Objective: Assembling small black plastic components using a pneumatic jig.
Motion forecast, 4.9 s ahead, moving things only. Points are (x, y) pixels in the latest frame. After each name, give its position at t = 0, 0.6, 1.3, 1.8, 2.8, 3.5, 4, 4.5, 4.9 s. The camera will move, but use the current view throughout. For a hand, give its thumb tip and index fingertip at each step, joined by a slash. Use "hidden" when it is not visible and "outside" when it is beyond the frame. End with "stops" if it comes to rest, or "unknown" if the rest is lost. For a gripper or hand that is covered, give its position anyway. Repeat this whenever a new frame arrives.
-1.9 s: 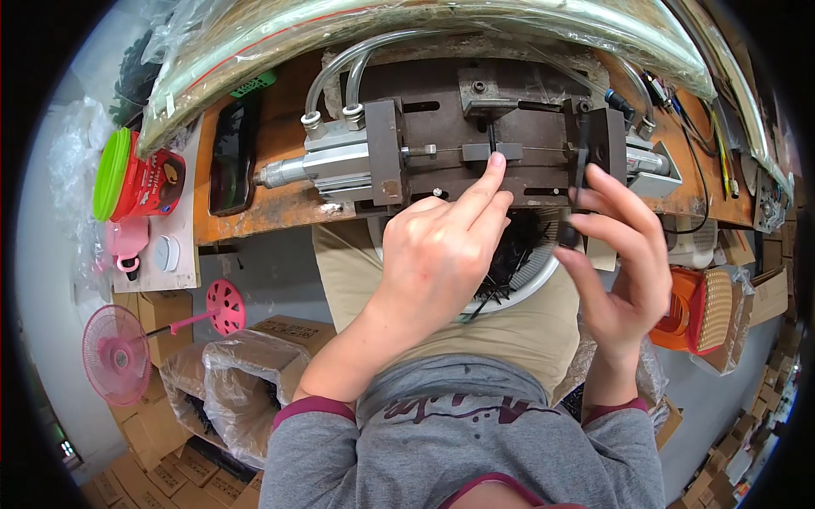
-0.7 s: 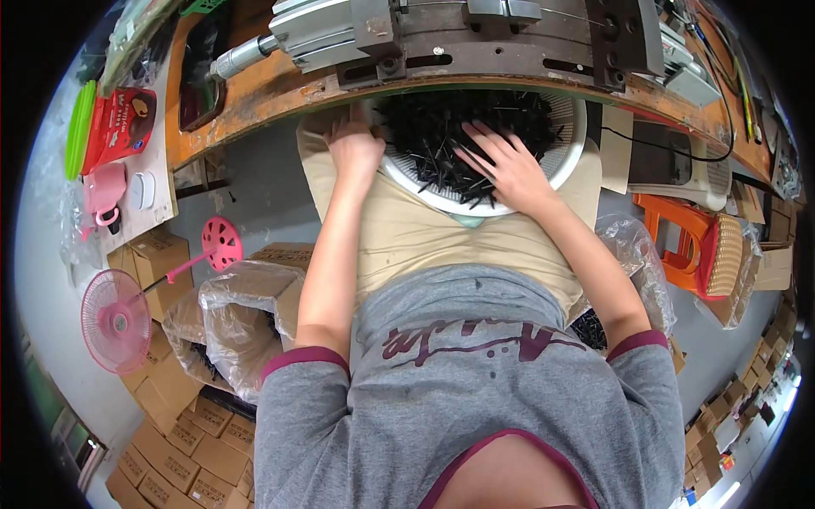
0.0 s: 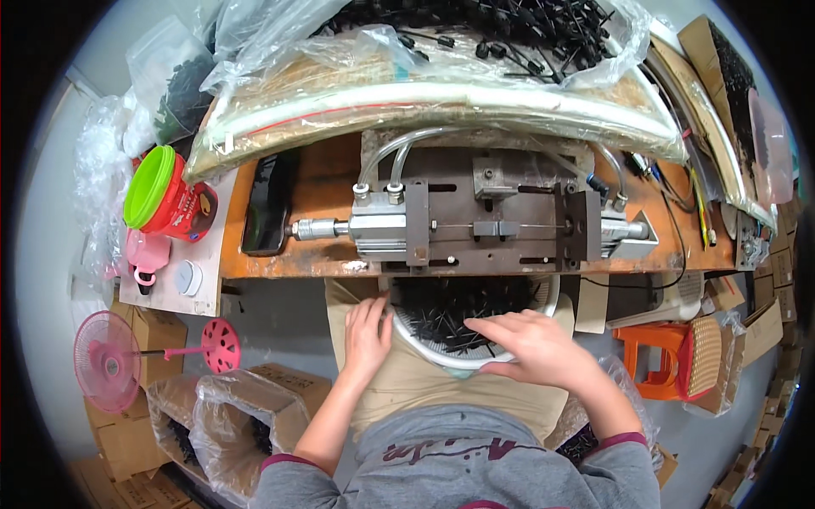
bunch of black plastic stems: hidden hidden hidden hidden outside outside (579, 234) (548, 245) (578, 229)
left hand: (389, 319)/(384, 294) (425, 355)/(436, 336) (423, 353)/(434, 332) (425, 353)/(436, 334) (432, 357)/(444, 333) (472, 353)/(499, 335) (502, 302)/(531, 268) (520, 355)/(538, 315) (507, 370)/(519, 331)
right hand: (492, 373)/(477, 326) (475, 29)/(520, 6) (507, 37)/outside (522, 57)/(492, 14) outside outside (543, 265)/(529, 251) (521, 270)/(507, 253) (550, 247)/(538, 236)

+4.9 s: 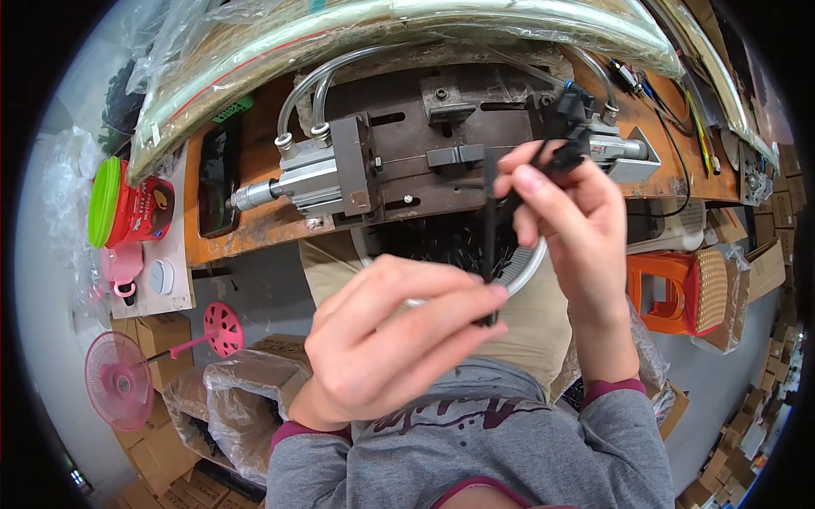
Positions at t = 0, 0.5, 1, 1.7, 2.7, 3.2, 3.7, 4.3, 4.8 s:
bunch of black plastic stems: (558, 146) (643, 218) (591, 237) (594, 233) (581, 222) (540, 214) hidden hidden hidden
black plastic stem: (489, 242) (454, 145) (456, 150) hidden hidden hidden hidden hidden hidden
black plastic stem: hidden hidden hidden hidden (455, 148) (458, 170) hidden hidden hidden
black plastic stem: hidden hidden hidden hidden hidden (525, 286) (457, 144) (460, 167) hidden
black plastic stem: hidden hidden hidden hidden hidden hidden (605, 192) (508, 179) (457, 143)
left hand: (485, 330)/(490, 286) (469, 228)/(466, 203) (489, 249)/(484, 204) (469, 232)/(469, 206) (471, 232)/(471, 206) (520, 313)/(525, 261) (468, 228)/(467, 205) (467, 258)/(465, 230) (467, 326)/(471, 296)
right hand: (522, 172)/(506, 159) (606, 204)/(625, 183) (561, 229)/(568, 191) (562, 214)/(591, 212) (563, 216)/(563, 196) (524, 250)/(519, 213) (597, 217)/(613, 150) (512, 234)/(516, 209) (489, 234)/(479, 208)

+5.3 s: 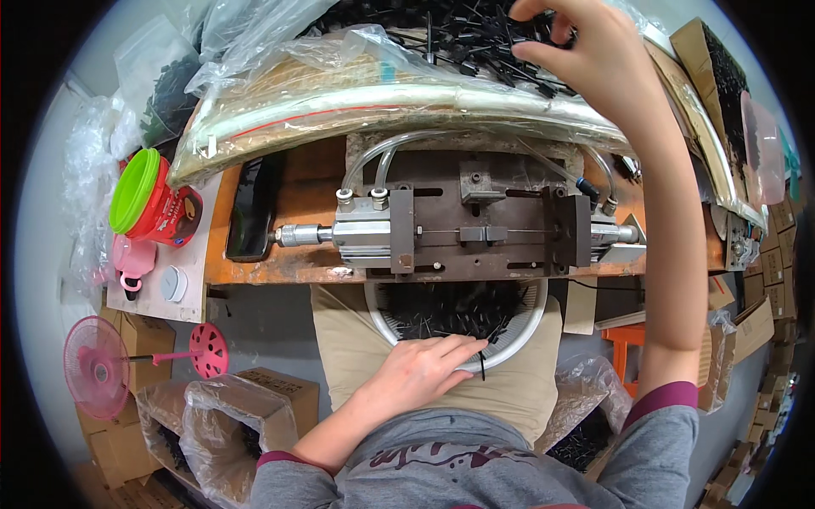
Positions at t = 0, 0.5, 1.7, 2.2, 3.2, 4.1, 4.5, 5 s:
bunch of black plastic stems: hidden hidden outside (478, 299) (471, 307) (418, 306) (424, 292) (380, 284)
black plastic stem: hidden hidden hidden hidden (540, 272) (484, 222) (477, 262) hidden
black plastic stem: hidden hidden hidden hidden hidden hidden (457, 327) (485, 229)
left hand: (470, 377)/(485, 342) (465, 375)/(479, 350) (472, 368)/(487, 341) (456, 254)/(513, 252) (484, 291)/(501, 273) (406, 273)/(430, 261) (420, 265)/(442, 250) (418, 298)/(429, 278)
right hand: (532, 50)/(532, 19) (469, 59)/(421, 45) outside (493, 324)/(478, 287) (516, 316)/(535, 290) (482, 291)/(488, 272) (469, 377)/(476, 342) (495, 297)/(497, 281)

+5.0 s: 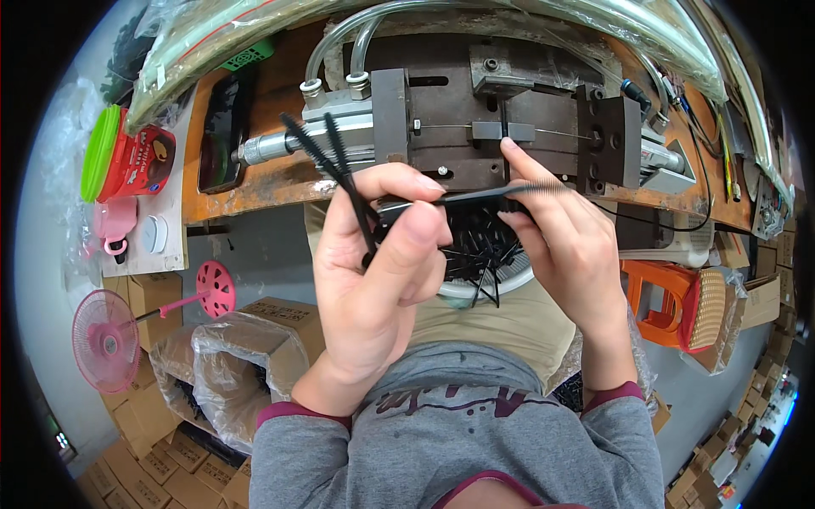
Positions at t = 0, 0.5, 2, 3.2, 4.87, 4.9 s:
bunch of black plastic stems: (354, 197) (390, 215) (475, 242) (449, 247) hidden hidden
black plastic stem: (490, 193) (489, 156) hidden hidden hidden hidden
black plastic stem: hidden hidden (500, 211) (503, 126) hidden hidden
left hand: (410, 216)/(427, 185) (421, 208)/(412, 146) (478, 206)/(540, 204) (425, 211)/(505, 180) (486, 343)/(493, 311) (485, 343)/(491, 310)
right hand: (516, 215)/(520, 194) (504, 221)/(514, 179) (497, 295)/(503, 261) (478, 301)/(479, 259) (585, 166)/(557, 183) (591, 163)/(563, 181)

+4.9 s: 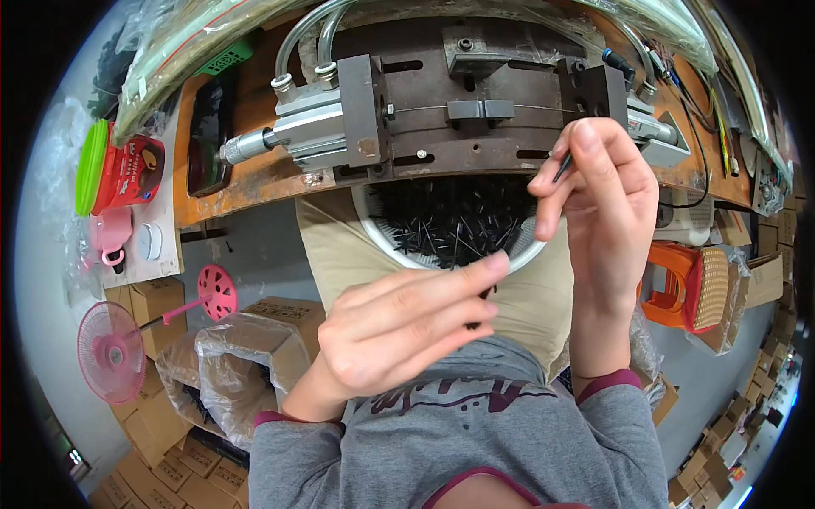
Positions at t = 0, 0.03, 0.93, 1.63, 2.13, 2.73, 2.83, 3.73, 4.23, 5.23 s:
black plastic stem: (528, 229) (525, 229) (515, 239) (510, 237) (519, 214) (481, 96) (481, 98) hidden hidden hidden
left hand: (477, 329)/(479, 294) (476, 328)/(478, 294) (482, 320)/(484, 284) (485, 316)/(483, 281) (489, 298)/(494, 264) (488, 191)/(488, 160) (490, 190)/(489, 161) (508, 297)/(510, 243) (500, 332)/(501, 236) (497, 352)/(487, 229)
right hand: (566, 136)/(538, 157) (572, 133)/(545, 155) (548, 163)/(529, 177) (531, 174)/(514, 193) (523, 184)/(522, 174) (557, 183)/(576, 154) (570, 173)/(588, 145) outside unknown

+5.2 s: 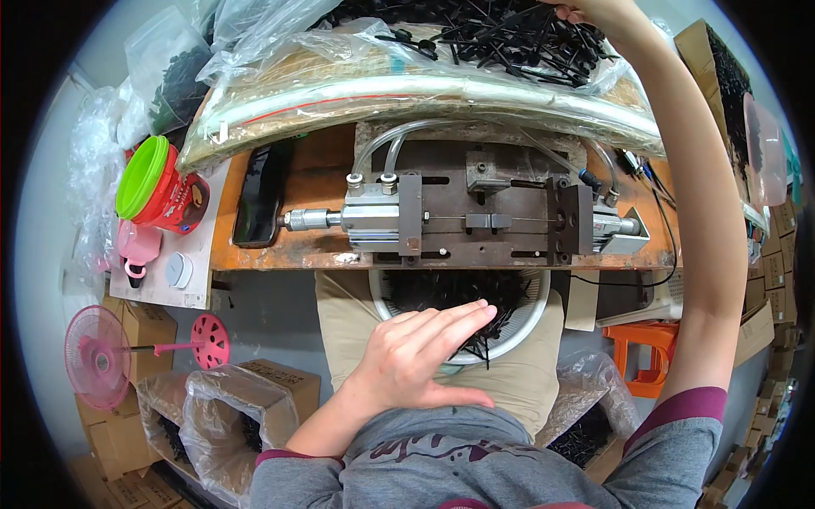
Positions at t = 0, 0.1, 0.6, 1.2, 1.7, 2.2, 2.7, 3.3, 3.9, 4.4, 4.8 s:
bunch of black plastic stems: hidden (568, 11) (532, 197) (582, 236) (577, 270) (559, 302) (571, 289) (557, 289) (593, 256) (585, 281) (552, 286)
black plastic stem: hidden hidden hidden (483, 244) (490, 211) (490, 238) hidden hidden hidden hidden hidden
black plastic stem: hidden hidden hidden hidden hidden hidden (487, 215) (489, 234) hidden hidden hidden
left hand: (491, 401)/(487, 306) (488, 391)/(483, 308) (476, 294)/(414, 179) (483, 301)/(489, 270) (488, 280)/(490, 259) (502, 333)/(533, 301) (484, 287)/(487, 264) (509, 332)/(534, 280) (482, 289)/(488, 267) (499, 292)/(500, 261) (511, 324)/(520, 289)
right hand: outside outside (564, 170)/(559, 161) (598, 227)/(600, 210) (590, 258)/(594, 242) (567, 279)/(565, 264) (581, 270)/(587, 250) (560, 269)/(564, 251) (595, 258)/(602, 235) (573, 280)/(609, 248) (549, 282)/(588, 242)

